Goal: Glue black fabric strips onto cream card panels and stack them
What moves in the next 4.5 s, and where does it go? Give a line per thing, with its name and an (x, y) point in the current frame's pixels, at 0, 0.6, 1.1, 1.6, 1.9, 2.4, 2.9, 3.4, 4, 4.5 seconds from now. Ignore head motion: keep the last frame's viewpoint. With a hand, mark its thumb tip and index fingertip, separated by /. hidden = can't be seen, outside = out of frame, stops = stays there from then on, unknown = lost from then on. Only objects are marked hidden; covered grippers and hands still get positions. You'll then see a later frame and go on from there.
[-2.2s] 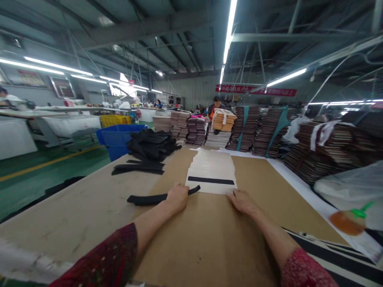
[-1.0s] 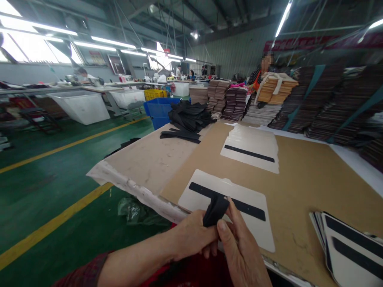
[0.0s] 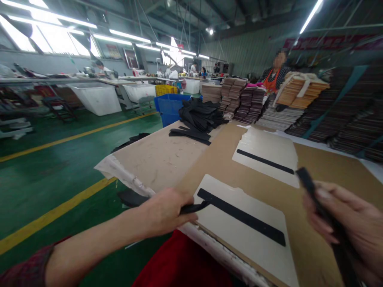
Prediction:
bundle of black fabric strips: (157, 204) (176, 188) (175, 187) (175, 187) (173, 186) (173, 184) (173, 184) (173, 185) (183, 180) (173, 185)
cream card panel with black back: (239, 225) (239, 225) (239, 225) (239, 225) (239, 225) (239, 225) (239, 225) (239, 225) (239, 225) (235, 217)
black fabric strip: hidden (246, 209) (245, 208) (243, 204) (244, 196) (240, 198) (238, 196) stops
left hand: (195, 219)/(190, 218) (198, 201)/(206, 192) (198, 199)/(205, 192) (198, 199)/(205, 194) (195, 198)/(204, 194) (195, 193)/(206, 191) (195, 193)/(206, 191) (195, 193)/(206, 190) (207, 189)/(220, 185) (193, 193)/(208, 186)

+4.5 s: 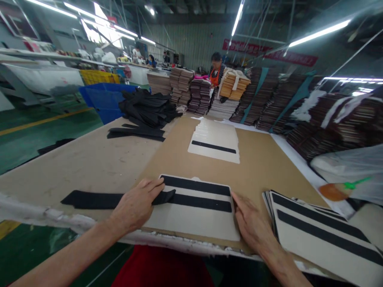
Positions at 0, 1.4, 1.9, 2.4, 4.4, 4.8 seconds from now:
bundle of black fabric strips: (117, 201) hidden hidden (107, 174) (183, 225) (192, 231)
cream card panel with black back: (194, 207) (269, 203) (358, 253) (296, 219) stops
right hand: (241, 210)/(233, 193) (342, 224)/(324, 198) (345, 223)/(330, 213) (295, 191)/(287, 183) (191, 241)/(191, 206) (204, 221)/(204, 198)

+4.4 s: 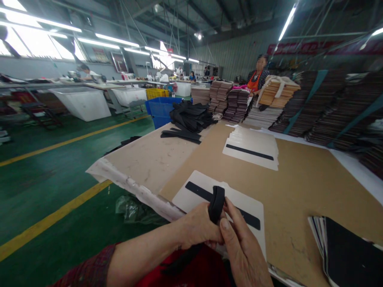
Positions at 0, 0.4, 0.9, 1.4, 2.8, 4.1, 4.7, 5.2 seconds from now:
bundle of black fabric strips: (214, 210) (222, 218) (216, 209) (147, 187) (165, 182) (163, 179) stops
black fabric strip: hidden hidden (229, 217) hidden (225, 196) (223, 189) stops
left hand: (230, 240)/(226, 233) (241, 257)/(235, 250) (238, 242)/(229, 246) (184, 192)/(186, 194) (186, 192)/(193, 187) (188, 186)/(195, 183) (189, 186)/(195, 183) (191, 185)/(200, 178)
right hand: (222, 222)/(222, 198) (234, 212)/(235, 196) (233, 217)/(229, 215) unknown

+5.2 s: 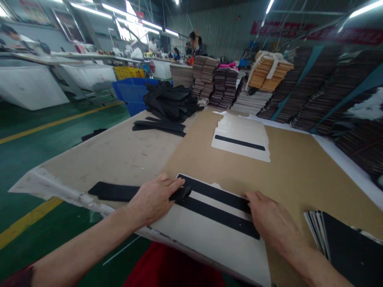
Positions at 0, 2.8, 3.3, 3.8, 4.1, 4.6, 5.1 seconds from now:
bundle of black fabric strips: (135, 194) (180, 160) (176, 184) (165, 253) (195, 244) (204, 250) (198, 263)
cream card panel with black back: (240, 144) (224, 149) (221, 173) (216, 212) stops
left hand: (174, 195)/(186, 183) (208, 166)/(209, 165) unknown

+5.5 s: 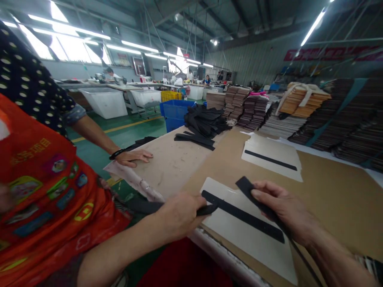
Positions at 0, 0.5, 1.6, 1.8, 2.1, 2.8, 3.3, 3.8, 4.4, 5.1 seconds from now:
bundle of black fabric strips: (160, 209) (182, 194) (175, 197) (178, 195) (178, 194) (176, 193) (176, 193) (175, 192) (186, 188) (176, 195)
black fabric strip: (278, 219) (245, 200) (241, 204) (249, 205) (240, 197) (241, 198) (240, 198) (239, 197) (242, 199) (242, 199)
left hand: (207, 215)/(205, 216) (209, 197)/(213, 195) (203, 199)/(208, 197) (202, 199)/(208, 197) (199, 198)/(208, 196) (197, 199)/(208, 196) (196, 198)/(209, 195) (202, 195)/(213, 189) (213, 191)/(219, 189) (198, 199)/(212, 191)
right hand: (252, 192)/(251, 190) (218, 183)/(217, 182) (213, 186)/(210, 186) (220, 189)/(217, 181) (272, 211)/(268, 209) (276, 212)/(279, 211) (275, 213)/(278, 212) (277, 214)/(275, 212) (268, 213)/(247, 198) (297, 259)/(277, 234)

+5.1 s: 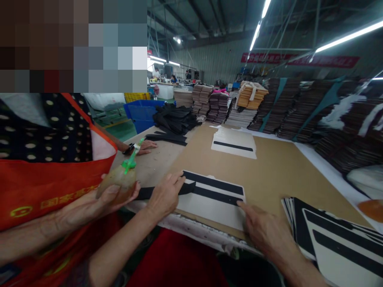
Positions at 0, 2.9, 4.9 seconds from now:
bundle of black fabric strips: (150, 193) (137, 210) hidden
cream card panel with black back: (209, 200) (209, 200) (287, 186)
left hand: (173, 191)/(186, 181) (170, 197)/(182, 185) (302, 203)/(274, 182)
right hand: (251, 213)/(239, 201) (254, 212)/(247, 203) (379, 209)/(361, 182)

